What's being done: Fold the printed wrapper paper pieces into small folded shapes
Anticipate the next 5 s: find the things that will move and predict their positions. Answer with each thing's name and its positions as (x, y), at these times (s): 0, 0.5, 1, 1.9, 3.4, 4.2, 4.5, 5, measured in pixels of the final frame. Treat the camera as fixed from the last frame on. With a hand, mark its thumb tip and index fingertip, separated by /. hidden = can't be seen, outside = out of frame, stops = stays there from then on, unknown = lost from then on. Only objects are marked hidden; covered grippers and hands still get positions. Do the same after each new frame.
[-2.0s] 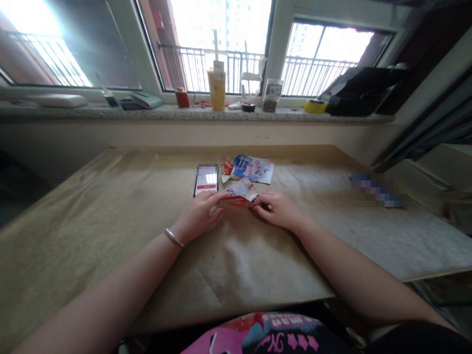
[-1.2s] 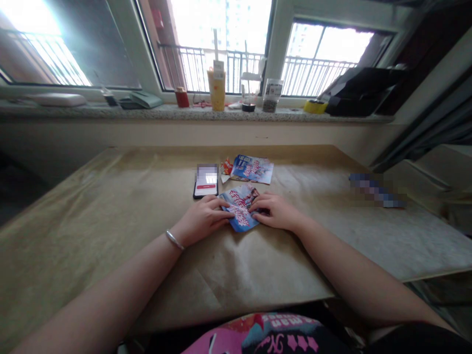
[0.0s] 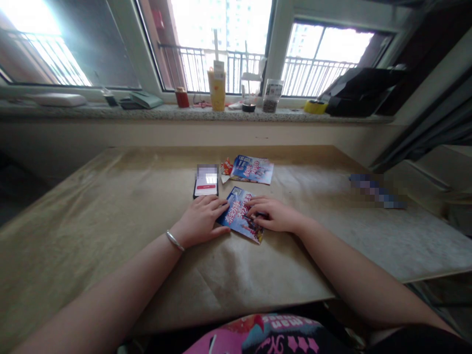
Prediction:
left hand: (231, 231)/(233, 206) (230, 223)/(238, 215) (227, 223)/(237, 219) (227, 226)/(238, 218) (235, 225)/(241, 216) (229, 225)/(237, 221) (228, 221)/(236, 220) (228, 217)/(232, 220)
right hand: (255, 221)/(246, 219) (255, 233)/(241, 217) (258, 223)/(254, 225) (258, 210)/(260, 215) (247, 214)/(241, 214) (248, 216)/(240, 212) (246, 215)/(238, 210) (244, 216)/(236, 207)

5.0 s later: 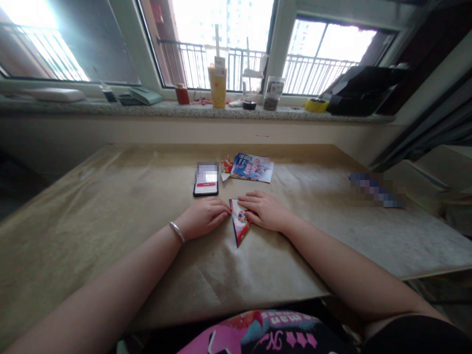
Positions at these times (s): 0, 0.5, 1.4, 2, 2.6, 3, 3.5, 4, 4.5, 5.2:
blue and red printed paper sheet: (240, 218) (238, 219) (235, 220) (236, 220) (240, 218) (240, 218) (243, 209) (241, 206) (243, 203) (237, 209)
left hand: (228, 214)/(232, 218) (230, 217)/(234, 212) (230, 215)/(235, 210) (231, 212)/(235, 211) (231, 217)/(236, 214) (230, 217)/(236, 214) (241, 231)/(239, 198) (221, 204)/(230, 202) (230, 214)/(232, 214) (216, 217)/(229, 219)
right hand: (244, 214)/(236, 205) (243, 213)/(236, 205) (243, 215)/(237, 204) (243, 217)/(237, 204) (249, 212)/(240, 204) (245, 210)/(238, 203) (250, 199)/(248, 191) (254, 195)/(252, 191) (257, 197)/(258, 196) (254, 223)/(251, 220)

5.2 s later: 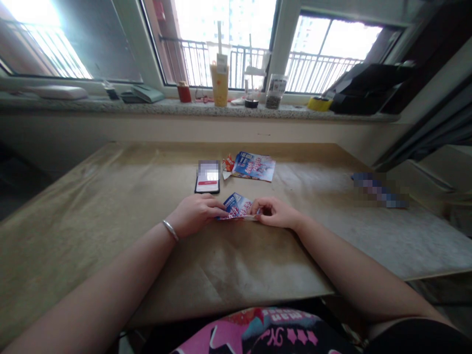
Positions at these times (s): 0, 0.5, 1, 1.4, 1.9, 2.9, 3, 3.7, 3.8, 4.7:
blue and red printed paper sheet: (239, 207) (234, 214) (232, 212) (234, 211) (235, 212) (246, 222) stops
left hand: (218, 214)/(231, 216) (223, 210)/(225, 207) (220, 204)/(220, 200) (221, 202)/(224, 203) (226, 212)/(233, 205) (227, 223)/(241, 212) (228, 222)/(240, 208) (228, 222)/(240, 217) (226, 220)/(238, 217) (223, 219)/(236, 218)
right hand: (256, 221)/(253, 218) (253, 223)/(249, 222) (250, 224)/(245, 225) (253, 222)/(248, 224) (250, 228)/(242, 229) (250, 205)/(252, 209) (249, 204)/(251, 207) (252, 215)/(244, 212) (251, 215)/(242, 211) (246, 213)/(238, 207)

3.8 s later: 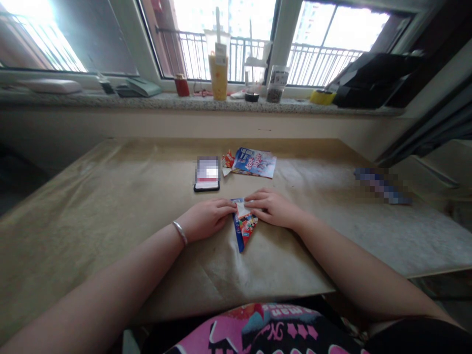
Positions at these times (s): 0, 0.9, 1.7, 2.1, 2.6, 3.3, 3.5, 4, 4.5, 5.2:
left hand: (226, 217)/(239, 214) (223, 216)/(237, 215) (224, 216)/(236, 215) (225, 215)/(237, 214) (228, 213)/(237, 211) (233, 211)/(238, 209) stops
right hand: (252, 212)/(243, 208) (247, 210)/(238, 203) (247, 208)/(236, 203) (246, 208)/(236, 203) (246, 209)/(236, 204) (248, 210)/(242, 209) (248, 210)/(242, 208) (255, 209)/(249, 215) (267, 215)/(260, 221) (254, 213)/(252, 213)

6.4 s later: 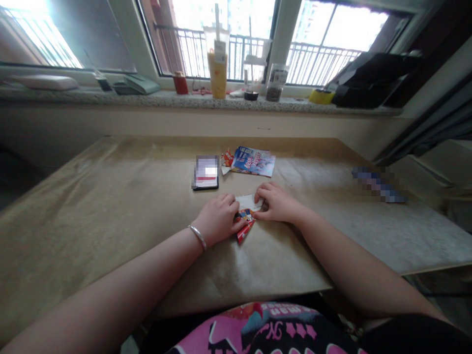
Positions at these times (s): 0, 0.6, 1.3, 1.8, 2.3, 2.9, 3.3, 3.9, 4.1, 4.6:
left hand: (248, 220)/(239, 212) (247, 221)/(249, 208) (249, 220)/(257, 215) stops
right hand: (254, 215)/(256, 204) (259, 214)/(258, 203) (262, 210)/(260, 201) (265, 204)/(264, 196) (268, 196)/(269, 189) (270, 193)/(272, 192) (273, 191)/(273, 192) (273, 189)/(273, 190) (275, 188)/(273, 189) (262, 212)/(259, 207)

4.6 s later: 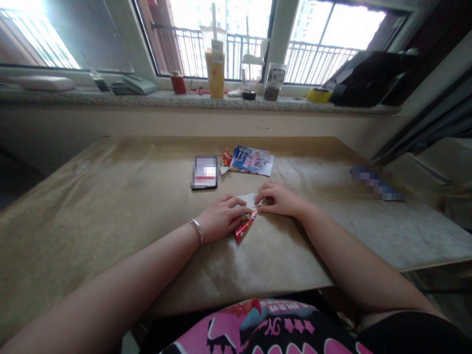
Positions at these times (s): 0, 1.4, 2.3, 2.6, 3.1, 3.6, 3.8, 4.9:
blue and red printed paper sheet: (247, 212) (244, 196) (241, 198) (241, 198) (240, 199) (240, 200) stops
left hand: (245, 219)/(253, 214) (243, 225)/(251, 211) (230, 214)/(240, 213) (228, 214)/(237, 214) (224, 212)/(231, 215) (219, 215)/(225, 220) (215, 216)/(221, 222) (219, 216)/(229, 212)
right hand: (258, 211)/(256, 206) (254, 207)/(252, 208) (254, 208)/(251, 210) (255, 208)/(251, 210) (255, 209)/(251, 210) (255, 209)/(252, 211) (255, 209)/(252, 211) (252, 210)/(244, 208)

